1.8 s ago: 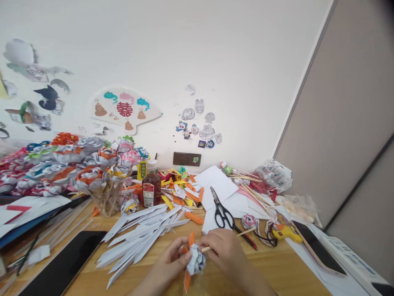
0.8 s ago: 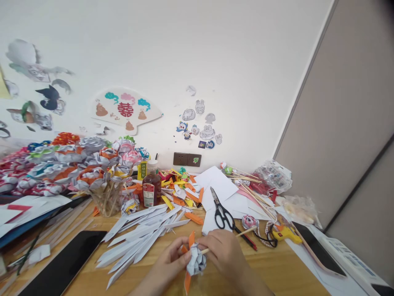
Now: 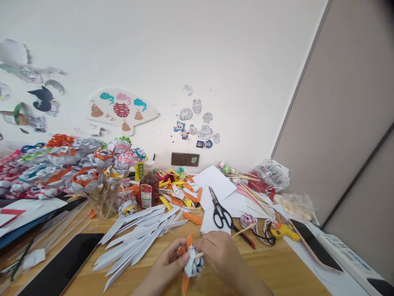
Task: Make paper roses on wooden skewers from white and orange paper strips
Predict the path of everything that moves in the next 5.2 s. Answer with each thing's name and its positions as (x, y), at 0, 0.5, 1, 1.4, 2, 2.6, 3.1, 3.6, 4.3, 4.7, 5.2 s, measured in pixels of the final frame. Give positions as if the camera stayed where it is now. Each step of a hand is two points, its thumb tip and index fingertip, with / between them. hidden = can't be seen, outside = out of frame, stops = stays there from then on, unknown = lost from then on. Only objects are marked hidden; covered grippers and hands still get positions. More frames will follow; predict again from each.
white and orange paper rose: (193, 261) (190, 255) stops
left hand: (190, 253)/(194, 249) (188, 246)/(191, 241) (189, 248)/(192, 242) (191, 248)/(192, 244) (188, 249)/(192, 241) (188, 250)/(192, 242) (188, 249)/(191, 242) (187, 250)/(192, 240) (187, 250)/(192, 241) stops

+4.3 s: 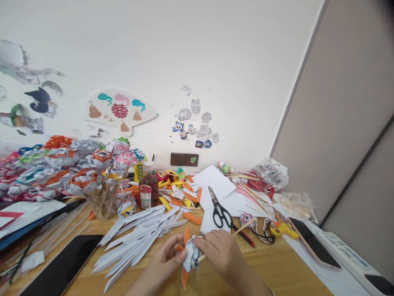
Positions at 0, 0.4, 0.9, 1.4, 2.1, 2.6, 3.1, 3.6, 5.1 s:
white and orange paper rose: (190, 254) (190, 255) (190, 254) (191, 255) (191, 255) (191, 255) (192, 255) (192, 253) (189, 242)
left hand: (187, 250)/(192, 241) (187, 250)/(192, 242) (190, 251)/(194, 243) (189, 250)/(194, 245) (188, 250)/(192, 244) (188, 251)/(193, 244) (187, 251)/(192, 242) (187, 251)/(189, 234) (183, 244)/(184, 231)

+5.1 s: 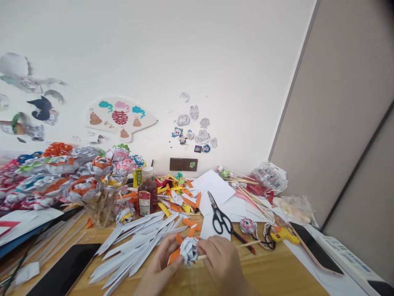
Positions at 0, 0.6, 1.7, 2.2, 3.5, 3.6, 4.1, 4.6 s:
right hand: (203, 245)/(198, 252) (203, 244)/(197, 246) (199, 247)/(197, 245) (201, 248)/(197, 247) (205, 245)/(199, 241) stops

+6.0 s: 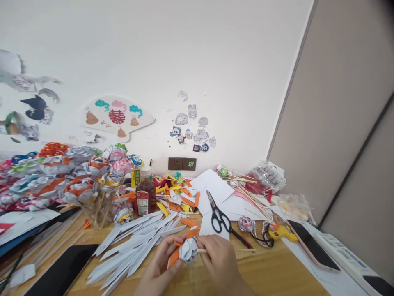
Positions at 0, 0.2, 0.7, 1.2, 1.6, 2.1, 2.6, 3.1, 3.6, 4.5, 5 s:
white and orange paper rose: (188, 249) (188, 249) (188, 248) (184, 241) (184, 244) (183, 249) (182, 251) (182, 252) (182, 251) (183, 248) (183, 244)
wooden skewer: (227, 251) (227, 250) (227, 249) (226, 247) (224, 250) (221, 249) (221, 249) (220, 250) (220, 249) (221, 249) (216, 261)
left hand: (181, 255)/(183, 244) (180, 254)/(182, 242) (181, 252)/(181, 242) (178, 244)/(180, 232) (178, 240)/(180, 235) (181, 242)/(179, 241) (179, 241)/(178, 241) (180, 243)/(179, 243) (181, 242)/(179, 243) (180, 240)/(177, 241) (182, 244)/(177, 243)
right hand: (202, 243)/(197, 250) (202, 241)/(197, 246) (202, 240)/(198, 244) (202, 238)/(197, 243) (197, 249)/(191, 252) (192, 253)/(188, 257) (193, 255)/(188, 260) (195, 255)/(189, 262) (195, 256)/(190, 263) (191, 254)/(190, 256) (190, 257)/(186, 262)

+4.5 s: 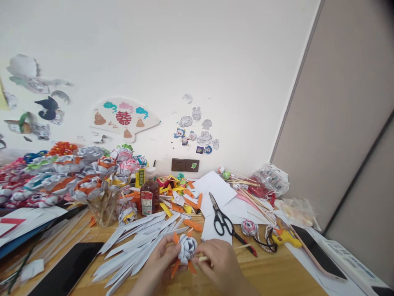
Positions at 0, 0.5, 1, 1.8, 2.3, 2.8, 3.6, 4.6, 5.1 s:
white and orange paper rose: (187, 249) (187, 245) (188, 245) (187, 244) (187, 244) (187, 244) (188, 246) (184, 240) (187, 246)
wooden skewer: (225, 252) (219, 263) (220, 264) (224, 263) (224, 262) (222, 264) (221, 259) (226, 260) (235, 262)
left hand: (184, 241)/(181, 242) (185, 244)/(181, 244) (186, 250)/(179, 246) (185, 250)/(179, 246) (185, 249)/(179, 246) (187, 248)/(180, 244) (187, 252)/(180, 247) (181, 243)/(176, 231) (182, 251)/(175, 228)
right hand: (195, 255)/(193, 257) (193, 258)/(190, 264) (198, 257)/(192, 264) (196, 258)/(191, 262) (195, 259)/(190, 263) (198, 253)/(193, 259) (200, 255)/(194, 261) (205, 253)/(201, 233) (207, 238)/(199, 241)

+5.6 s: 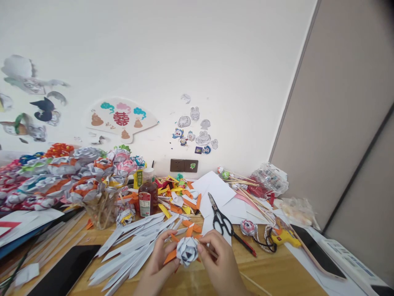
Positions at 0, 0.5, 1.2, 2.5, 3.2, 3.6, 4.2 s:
wooden skewer: (234, 267) (237, 265) (238, 256) (242, 258) (241, 264) (232, 253) (233, 254)
left hand: (183, 252)/(177, 234) (182, 249)/(175, 232) (183, 255)/(180, 236) (183, 256)/(180, 237) (186, 257)/(183, 239) stops
right hand: (199, 244)/(197, 249) (204, 238)/(202, 247) (200, 247)/(199, 252) (200, 248)/(199, 257) (199, 249)/(197, 252) (199, 245)/(200, 249) (204, 246)/(196, 249)

